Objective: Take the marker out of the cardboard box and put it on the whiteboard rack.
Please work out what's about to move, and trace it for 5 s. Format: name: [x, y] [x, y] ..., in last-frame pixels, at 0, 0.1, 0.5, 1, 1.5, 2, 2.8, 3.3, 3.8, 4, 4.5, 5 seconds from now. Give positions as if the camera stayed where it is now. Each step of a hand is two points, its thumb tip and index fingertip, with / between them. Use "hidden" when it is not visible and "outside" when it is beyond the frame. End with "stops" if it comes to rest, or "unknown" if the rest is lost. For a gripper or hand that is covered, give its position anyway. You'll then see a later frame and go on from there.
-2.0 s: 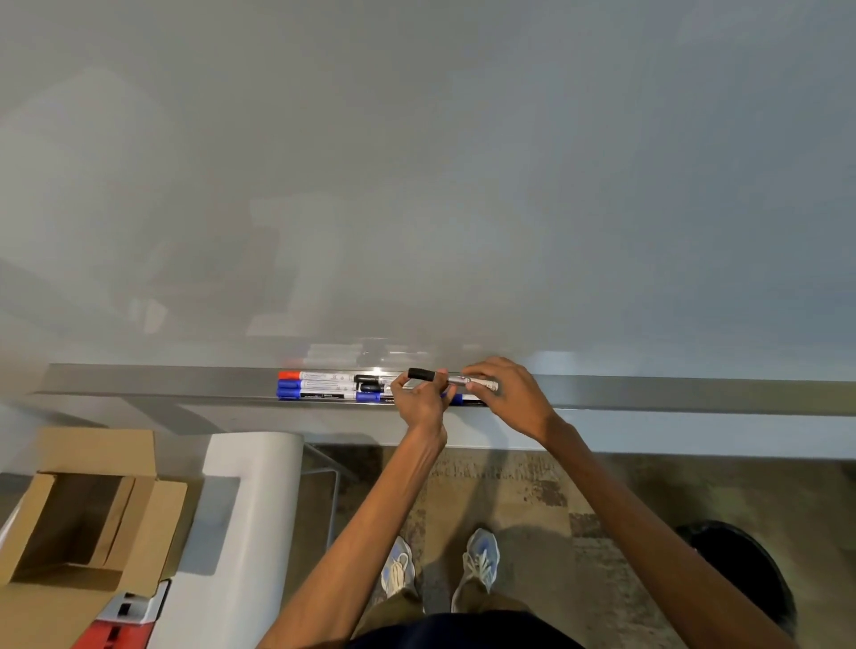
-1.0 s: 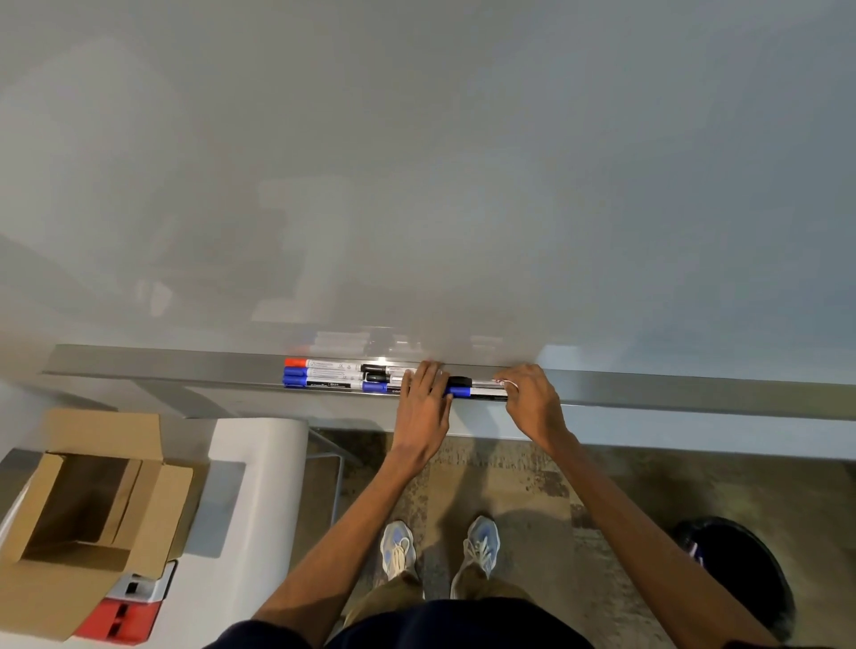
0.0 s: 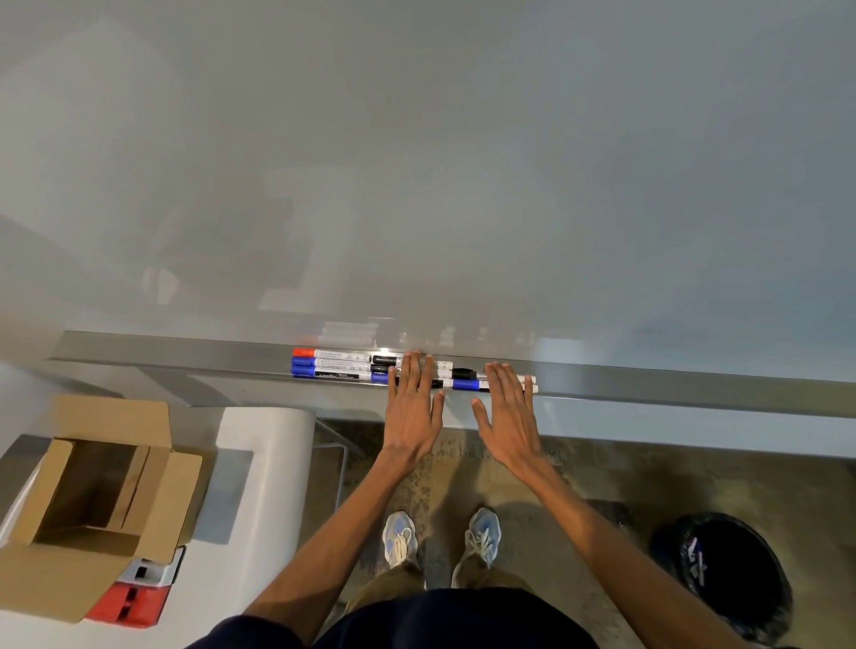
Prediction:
left hand: [443, 388]/[426, 354] [423, 381]/[407, 350] [344, 375]/[342, 358] [317, 386]/[323, 364] [297, 367]/[293, 345] [301, 372]/[296, 353] [369, 389]/[363, 356] [361, 390]/[350, 354] [355, 380]/[334, 347] [357, 384]/[336, 351] [351, 386]/[334, 353] [290, 413]/[275, 393]
right hand: [474, 397]/[489, 368] [471, 395]/[485, 364] [410, 382]/[407, 371] [348, 384]/[349, 369] [345, 373]/[347, 352] [356, 372]/[356, 351] [416, 393]/[416, 367] [403, 391]/[413, 364] [420, 389]/[433, 364] [424, 388]/[437, 366] [405, 384]/[412, 360] [347, 394]/[342, 375]

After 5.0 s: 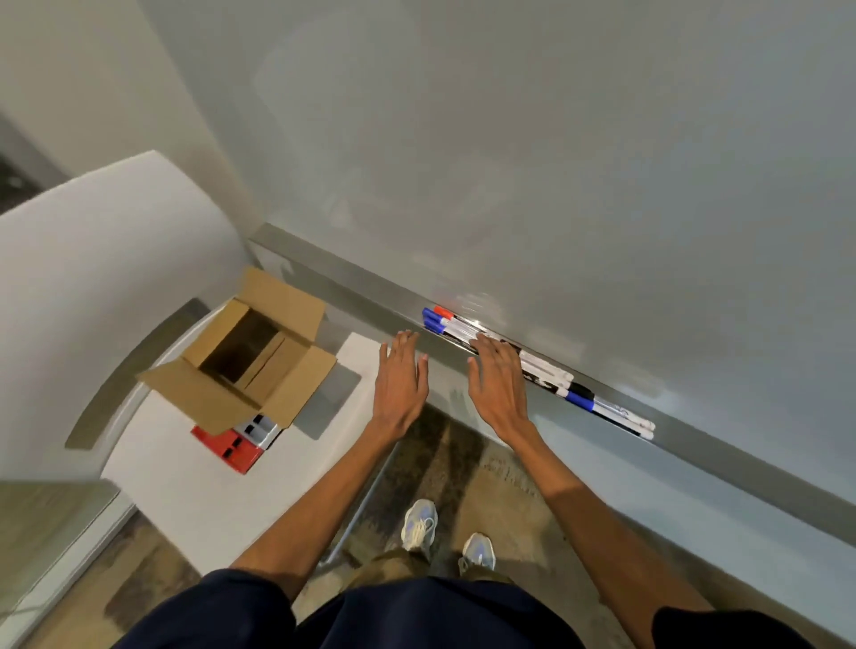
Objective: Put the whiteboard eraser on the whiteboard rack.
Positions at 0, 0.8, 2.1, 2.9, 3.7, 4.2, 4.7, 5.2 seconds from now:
red whiteboard eraser: [227, 447] [227, 447] [214, 440] [226, 472] [382, 412] [391, 302] [382, 288] [397, 294]
left hand: [424, 353]/[416, 332] [228, 457]/[233, 458] [201, 466]/[198, 431] [206, 497]/[204, 474] [374, 426]/[364, 405] [374, 320]/[376, 298] [364, 297]/[367, 280] [377, 300]/[381, 287]
right hand: [474, 359]/[474, 342] [271, 452]/[274, 435] [215, 463]/[225, 453] [250, 481]/[238, 472] [409, 429]/[402, 411] [412, 327]/[408, 315] [399, 314]/[393, 299] [414, 317]/[408, 307]

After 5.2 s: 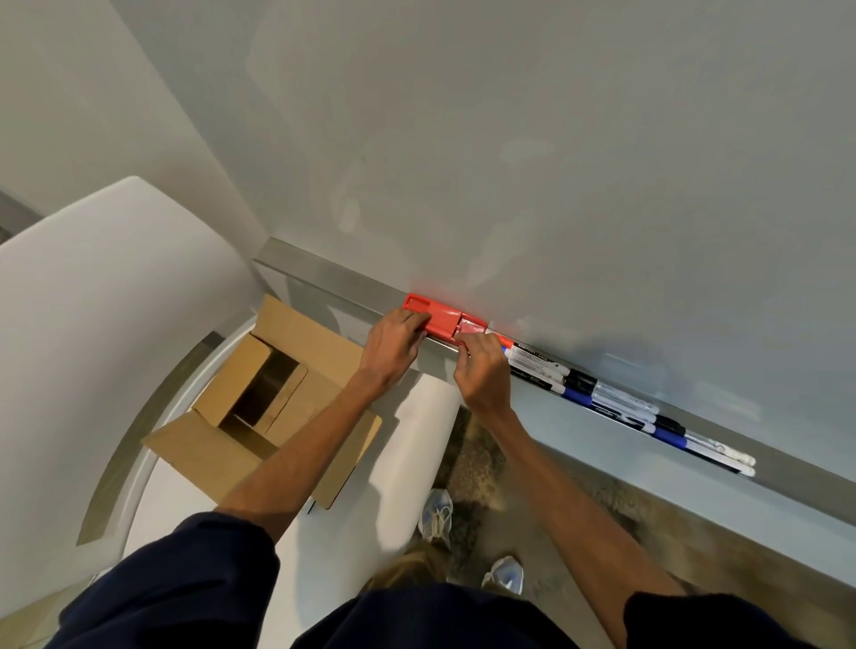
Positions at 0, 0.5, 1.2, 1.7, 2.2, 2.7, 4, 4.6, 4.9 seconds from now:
white whiteboard eraser: [289, 488] [289, 488] [289, 488] [289, 488] [289, 488] [289, 488] [277, 496] [305, 512] [356, 507]
left hand: [423, 332]/[426, 314] [434, 340]/[432, 320] [443, 341]/[442, 329] [454, 376]/[458, 358] [440, 476]/[443, 462] [338, 531]/[345, 519] [247, 505]/[254, 482] [287, 534]/[282, 511] [340, 529]/[334, 509]
right hand: [469, 350]/[461, 338] [464, 346]/[468, 333] [467, 340]/[466, 334] [491, 372]/[489, 352] [464, 452]/[459, 437] [371, 503]/[377, 493] [309, 494]/[302, 501] [332, 505]/[332, 501] [386, 501]/[379, 491]

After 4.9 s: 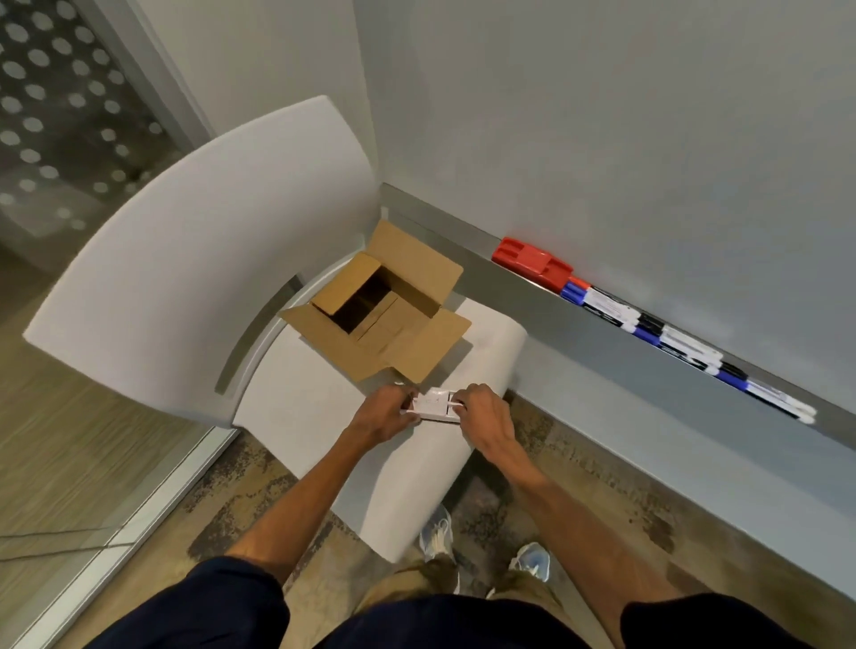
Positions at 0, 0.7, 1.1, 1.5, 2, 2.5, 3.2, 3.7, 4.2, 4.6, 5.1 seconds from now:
white whiteboard eraser: [435, 405] [629, 408] [760, 411] outside outside outside outside outside outside stops
left hand: [422, 417]/[417, 403] [605, 415]/[606, 393] [730, 420]/[730, 396] [817, 397]/[821, 392] outside outside outside outside [847, 434]/[839, 423] [842, 428]/[833, 408] [763, 377]/[758, 360]
right hand: [462, 403]/[456, 396] [647, 420]/[644, 410] [780, 430]/[775, 418] outside outside outside outside outside outside outside [833, 405]/[835, 397]

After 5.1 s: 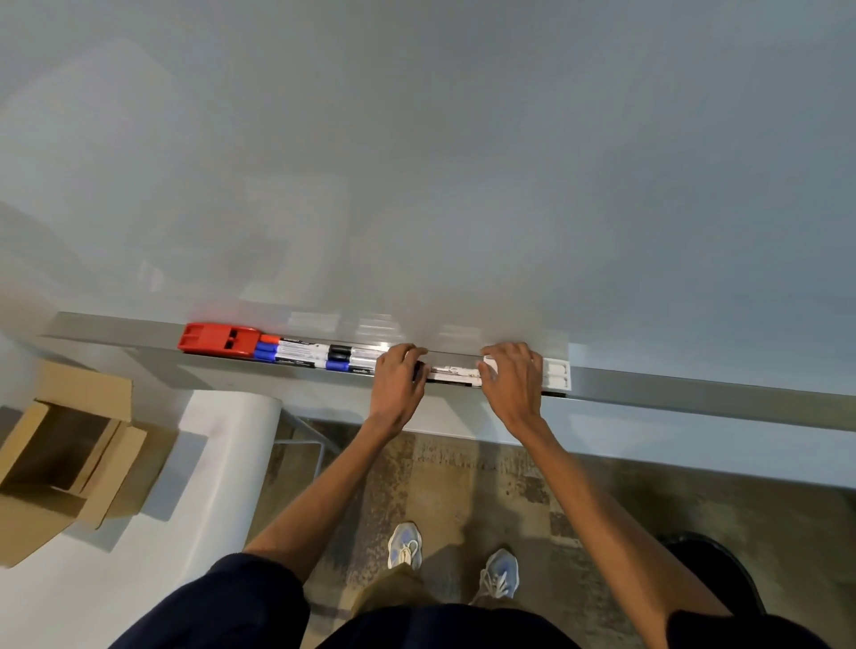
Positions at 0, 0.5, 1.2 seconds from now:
left hand: [425, 365]/[422, 350] [364, 365]/[363, 356] [309, 357]/[305, 344]
right hand: [484, 364]/[485, 356] [493, 371]/[506, 360] [372, 354]/[376, 339]

